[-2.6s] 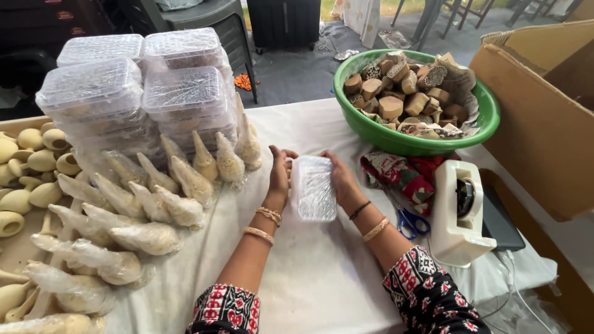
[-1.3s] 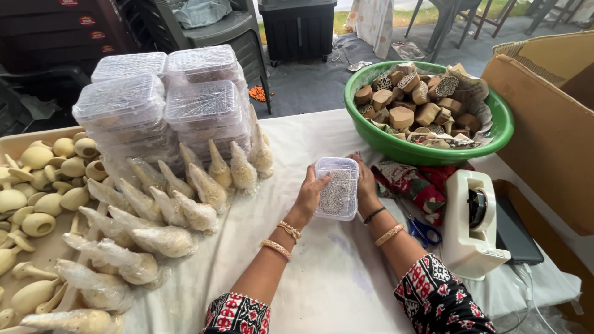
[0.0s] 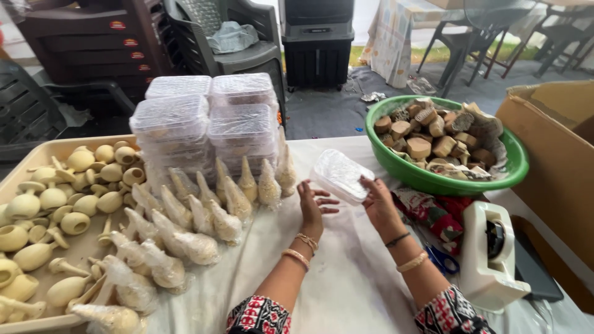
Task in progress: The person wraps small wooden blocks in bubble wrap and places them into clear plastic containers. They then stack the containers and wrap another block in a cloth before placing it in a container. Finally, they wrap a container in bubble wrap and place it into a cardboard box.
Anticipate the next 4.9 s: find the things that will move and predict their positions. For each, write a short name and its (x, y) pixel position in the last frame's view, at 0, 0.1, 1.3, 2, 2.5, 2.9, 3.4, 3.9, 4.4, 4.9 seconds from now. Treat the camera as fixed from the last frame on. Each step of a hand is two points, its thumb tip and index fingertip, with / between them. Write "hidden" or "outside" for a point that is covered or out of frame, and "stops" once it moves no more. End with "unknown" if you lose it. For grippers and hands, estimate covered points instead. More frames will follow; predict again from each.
plastic-wrapped clear container: (343, 175) (344, 172) (251, 110) (238, 108) (239, 108) (239, 109) (247, 108) stops
left hand: (304, 182)/(312, 180) (309, 183)/(317, 183) (330, 183)/(336, 187) (331, 186)/(337, 188) (331, 189)/(337, 188) (331, 186)/(336, 191) (331, 185)/(335, 191) (334, 186)/(337, 192) (333, 187)/(337, 191) (337, 191)/(340, 196)
right hand: (366, 181)/(366, 177) (370, 177)/(369, 173) (273, 93)/(290, 93) (241, 129)/(239, 104) (242, 129)/(240, 103) (247, 137)/(242, 93) (259, 148)/(258, 96) (267, 131)/(269, 104) (271, 130)/(278, 100) (347, 147)/(350, 134)

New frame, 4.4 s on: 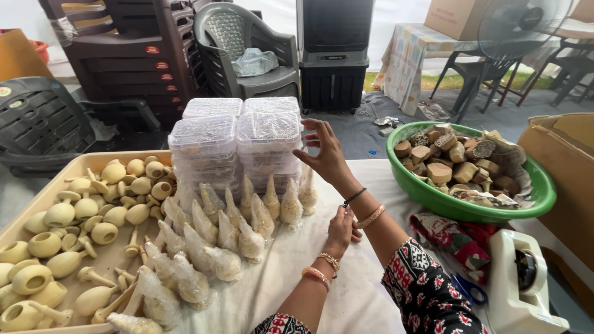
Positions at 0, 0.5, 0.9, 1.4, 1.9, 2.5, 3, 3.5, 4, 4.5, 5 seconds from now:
round carved wooden block: hidden hidden hidden hidden hidden (435, 143) (365, 207) (371, 213) (371, 214) (371, 215) (366, 212)
red and green floral cloth: (447, 241) (447, 241) (447, 241) (447, 241) (447, 241) (447, 241) (447, 241) (435, 233) (420, 232) (392, 227) (384, 224)
left hand: (351, 208)/(354, 212) (354, 212)/(357, 217) (358, 218)/(357, 220) (362, 223)/(361, 222) (368, 220)/(367, 222) (369, 220)/(368, 220) (380, 216)/(363, 194) (386, 226)/(371, 197) (355, 211)/(353, 202) (378, 228)/(369, 204) (363, 221)/(364, 193)
right hand: (293, 153)/(301, 123) (367, 169)/(370, 157) (464, 157)/(465, 153) (430, 168)/(435, 157) (433, 172)/(434, 160) (449, 130)/(435, 130) (371, 195)/(365, 194) (424, 227)/(419, 223) (348, 214)/(343, 201) (371, 193)/(363, 194) (373, 191)/(361, 190)

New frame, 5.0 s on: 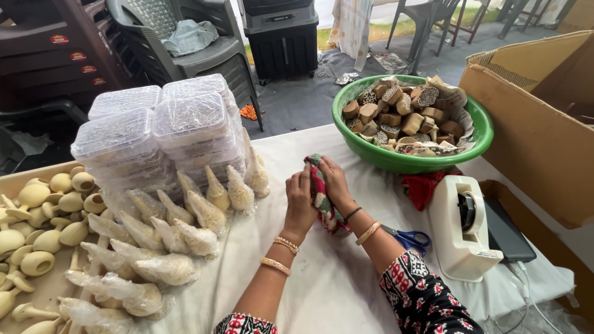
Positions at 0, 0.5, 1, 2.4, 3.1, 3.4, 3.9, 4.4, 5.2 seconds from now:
round carved wooden block: (314, 182) (309, 179) (303, 176) hidden hidden hidden hidden hidden (302, 212)
red and green floral cloth: (322, 195) (329, 200) (318, 183) (356, 201) (364, 202) (363, 202) (362, 204) (363, 203) (352, 194)
left hand: (315, 191)/(310, 163) (286, 177)/(300, 164) (291, 173)/(304, 161) (326, 195)/(324, 193) (352, 118)/(357, 108) (357, 131)/(356, 106) (357, 129)/(353, 114) (345, 123)/(345, 119) (320, 186)/(313, 151)
right hand: (322, 159)/(312, 160) (300, 171)/(299, 160) (329, 161)/(313, 162) (336, 177)/(343, 168) (335, 181)/(344, 176) (337, 177)/(343, 174) (338, 175)/(342, 174) (339, 175)/(344, 174) (333, 154)/(329, 167)

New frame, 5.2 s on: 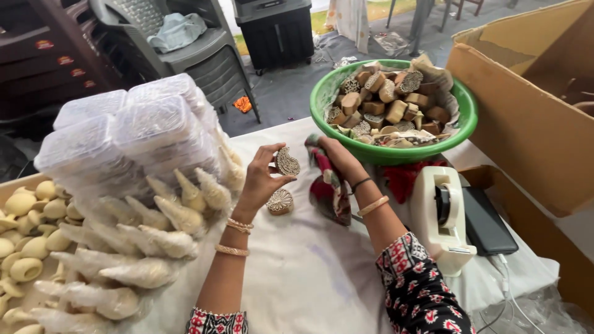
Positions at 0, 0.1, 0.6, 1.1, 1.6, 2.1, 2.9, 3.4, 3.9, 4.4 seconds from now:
round carved wooden block: (279, 201) (279, 201) (279, 201) (279, 201) (279, 201) (275, 208) (294, 196) stops
paisley carved wooden block: (287, 162) (291, 165) (291, 173) (297, 172) (284, 185) (274, 190) (281, 193) (286, 187) stops
red and green floral cloth: (329, 186) (316, 187) (302, 190) (312, 193) (371, 180) (378, 197) stops
left hand: (297, 179)/(288, 143) (301, 182)/(291, 149) (302, 186)/(293, 160) (303, 191)/(294, 155) (284, 200)/(288, 169) (261, 201)/(278, 171) (279, 205)/(285, 178) (282, 198)/(286, 173) (288, 201)/(291, 175) (284, 194)/(290, 179)
right hand: (315, 143)/(313, 157) (310, 138)/(300, 143) (294, 144)/(297, 155) (306, 151)/(293, 155) (327, 172)/(329, 162) (288, 215)/(279, 189) (312, 202)/(291, 181) (310, 205)/(294, 179) stops

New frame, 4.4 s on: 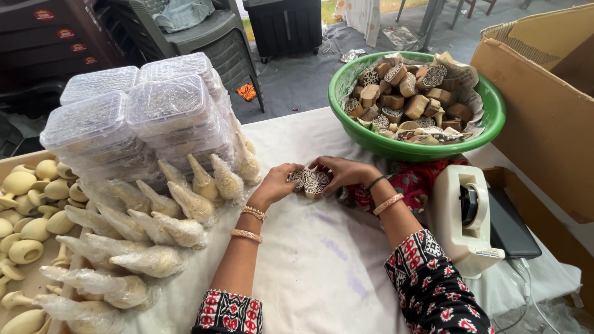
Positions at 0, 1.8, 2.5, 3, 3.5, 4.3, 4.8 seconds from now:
round carved wooden block: (316, 184) (289, 209) (289, 209) (289, 209) (289, 209) hidden hidden
paisley carved wooden block: (298, 178) (271, 205) (271, 205) (271, 205) (271, 205) hidden hidden
clear plastic container with hinged lid: hidden hidden hidden hidden outside (274, 211) (274, 209)
left hand: (297, 182)/(303, 167) outside unknown

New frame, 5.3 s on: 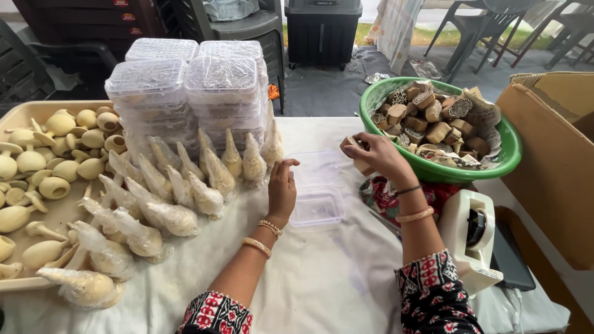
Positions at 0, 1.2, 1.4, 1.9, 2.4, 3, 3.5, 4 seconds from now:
round carved wooden block: (366, 164) (324, 204) (322, 203) (329, 197) (330, 196) (332, 195) (334, 188) (336, 188)
paisley carved wooden block: (351, 147) (302, 204) (304, 205) (311, 195) (312, 195) (315, 196) (319, 192) (322, 190)
clear plastic container with hinged lid: (314, 197) (311, 195) (312, 194) (323, 189) (321, 189) (323, 189) (328, 191) (329, 191)
left hand: (289, 173)/(295, 164) (292, 179)/(297, 171) (303, 190)/(299, 176) (307, 192)/(301, 173) (314, 197)/(307, 186) (310, 177)/(294, 149) (320, 202)/(313, 193) (320, 213)/(318, 193)
right hand: (343, 148)/(347, 147) (325, 206)/(323, 183) (332, 213)/(331, 191) (338, 185)/(351, 179) (325, 189)/(354, 197) (347, 166)/(350, 158) (359, 188)/(353, 182) (350, 209)/(349, 192)

